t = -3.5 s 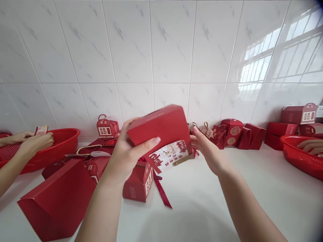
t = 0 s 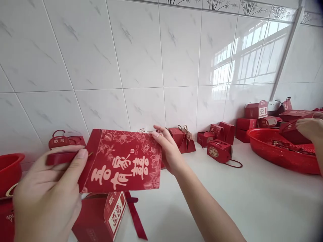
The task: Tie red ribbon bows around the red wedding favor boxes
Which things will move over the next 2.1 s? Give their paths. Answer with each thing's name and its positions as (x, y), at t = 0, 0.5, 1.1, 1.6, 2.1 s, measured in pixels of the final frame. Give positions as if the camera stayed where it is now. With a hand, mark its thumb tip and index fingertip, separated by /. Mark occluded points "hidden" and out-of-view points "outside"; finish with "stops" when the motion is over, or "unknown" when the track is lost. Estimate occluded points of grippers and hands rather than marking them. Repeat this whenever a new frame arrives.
flat red gift bag with gold characters: (123, 161) (132, 152) (139, 181) (152, 140) (172, 130)
right hand: (153, 133)/(153, 126) (153, 138)/(150, 136) (157, 145)/(151, 149) (167, 131)/(164, 133) (185, 129)/(181, 129)

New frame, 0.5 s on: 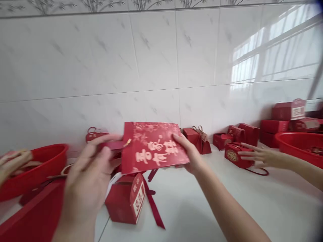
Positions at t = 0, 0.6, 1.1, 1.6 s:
flat red gift bag with gold characters: (153, 147) (160, 171) (169, 137) (187, 129)
left hand: (109, 146)/(115, 136) (117, 161)/(117, 152) (137, 154)/(135, 156) (129, 142)/(118, 136)
right hand: (171, 135)/(167, 134) (175, 141)/(169, 146) (183, 129)/(180, 131) (200, 128)/(195, 129)

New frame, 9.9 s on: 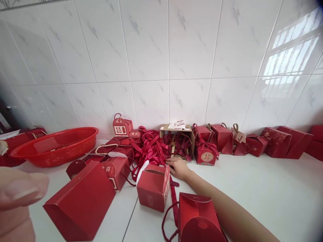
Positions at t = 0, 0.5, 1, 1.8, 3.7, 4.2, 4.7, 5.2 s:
red favor box with rope handles and gold emblem: (198, 220) (198, 220) (200, 230) (197, 202) (199, 202) (205, 206) (215, 217) (221, 218)
red satin ribbon: hidden outside (301, 187) (237, 223) hidden (227, 215) (236, 221) (240, 218)
right hand: (167, 168)/(164, 166) outside/(298, 112) unknown

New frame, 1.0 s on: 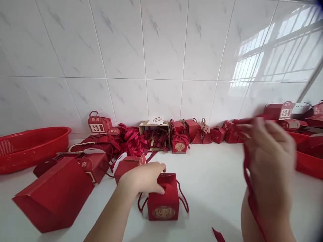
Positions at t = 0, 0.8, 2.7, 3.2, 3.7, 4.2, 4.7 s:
red favor box with rope handles and gold emblem: (164, 200) (164, 181) (164, 180) (168, 182) (174, 187) (177, 187) (187, 207)
red satin ribbon: (213, 155) (188, 188) hidden (183, 186) (188, 188) (190, 186) (186, 172)
left hand: (162, 196)/(165, 177) (163, 169)/(167, 163) (160, 170)/(159, 164) (159, 159)/(161, 159) (162, 163)/(164, 166) (161, 168)/(162, 169) unknown

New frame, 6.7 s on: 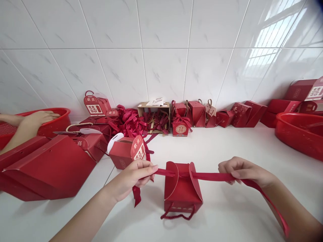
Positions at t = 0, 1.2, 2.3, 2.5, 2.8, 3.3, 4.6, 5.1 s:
red satin ribbon: (194, 175) (184, 175) (205, 199) (207, 201) (204, 140) (188, 163) (185, 183) (183, 183)
left hand: (160, 168)/(151, 182) (148, 165)/(149, 171) (174, 101)/(178, 95) (186, 108)/(183, 95) (207, 145)/(187, 103) (177, 156)/(182, 136) (174, 180)/(165, 183) (159, 170)/(153, 181)
right hand: (230, 176)/(241, 184) (220, 169)/(211, 159) (241, 103)/(224, 124) (239, 102)/(228, 120) (206, 142)/(201, 155) (211, 160)/(185, 171) (197, 178)/(203, 189) (206, 175)/(210, 198)

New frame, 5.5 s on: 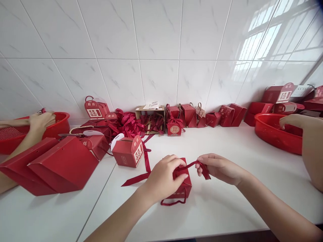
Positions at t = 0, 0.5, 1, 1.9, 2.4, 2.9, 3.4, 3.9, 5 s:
red favor box with rope handles and gold emblem: (179, 182) (179, 182) (176, 181) (175, 182) (172, 186) (172, 189) (171, 187) (172, 190) (174, 188)
red satin ribbon: (185, 167) (184, 171) (181, 171) (171, 168) (168, 172) (167, 169) (173, 163) (174, 163) (171, 172)
left hand: (184, 175)/(186, 171) (174, 165)/(177, 166) (172, 161)/(177, 157) (164, 167)/(162, 155) (158, 172)/(153, 175) (155, 167)/(159, 172) (173, 144)/(174, 142) (170, 165)/(172, 168) (167, 166)/(171, 168)
right hand: (197, 159)/(198, 171) (195, 166)/(197, 183) (183, 172)/(189, 176) (175, 166)/(174, 169) (173, 171)/(172, 177) (170, 169)/(168, 170) (172, 166)/(172, 179) (175, 164)/(177, 165) (172, 168)/(168, 176)

